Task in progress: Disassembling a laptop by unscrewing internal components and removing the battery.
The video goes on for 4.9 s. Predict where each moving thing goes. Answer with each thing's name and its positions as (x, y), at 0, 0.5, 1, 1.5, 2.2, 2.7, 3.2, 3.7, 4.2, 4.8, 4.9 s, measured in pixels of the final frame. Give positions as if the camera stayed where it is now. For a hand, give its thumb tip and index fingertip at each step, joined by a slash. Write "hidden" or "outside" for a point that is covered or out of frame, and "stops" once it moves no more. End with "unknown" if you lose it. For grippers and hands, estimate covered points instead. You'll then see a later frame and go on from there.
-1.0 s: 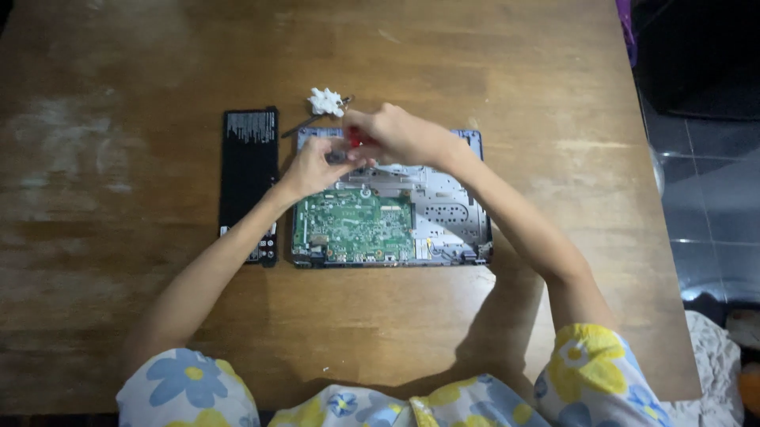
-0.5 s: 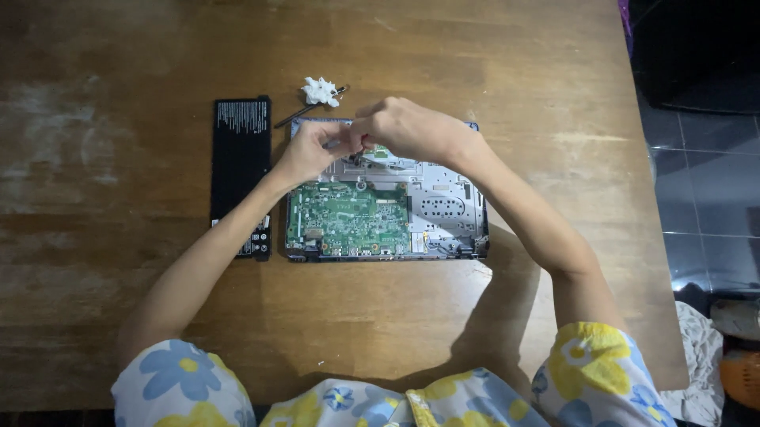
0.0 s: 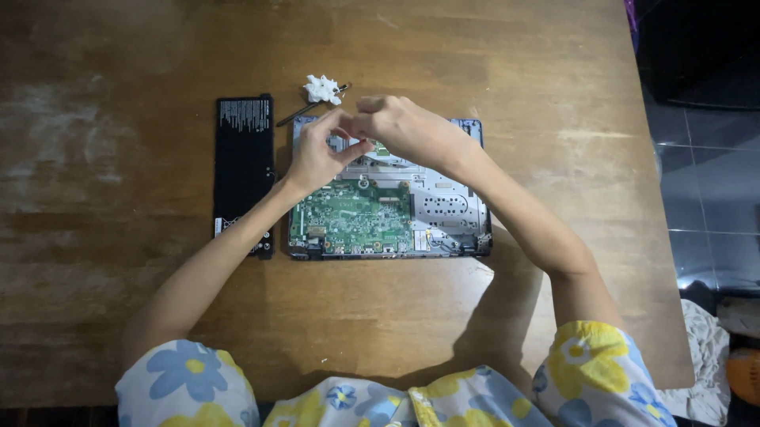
small red-handled screwdriver: (361, 138) (361, 140) (360, 140) (361, 143) (361, 141) (363, 141) (366, 139) (406, 134) (405, 156) (393, 168) (388, 178)
left hand: (372, 144)/(362, 135) (367, 151)/(365, 140) (368, 147)/(363, 149) (377, 152)/(356, 145) (371, 147)/(368, 147) (366, 148)/(365, 152) (363, 141)/(373, 136) (366, 159)/(369, 150) (361, 154)/(362, 153) (361, 141)/(360, 140) (360, 139)/(359, 137)
right hand: (359, 133)/(365, 140) (356, 134)/(365, 142) (366, 133)/(365, 146) (360, 134)/(365, 143) (354, 137)/(365, 140) (362, 137)/(365, 136) (369, 135)/(372, 129) (413, 134)/(415, 127) (414, 159)/(412, 152) (406, 177)/(406, 176) (410, 180)/(408, 184)

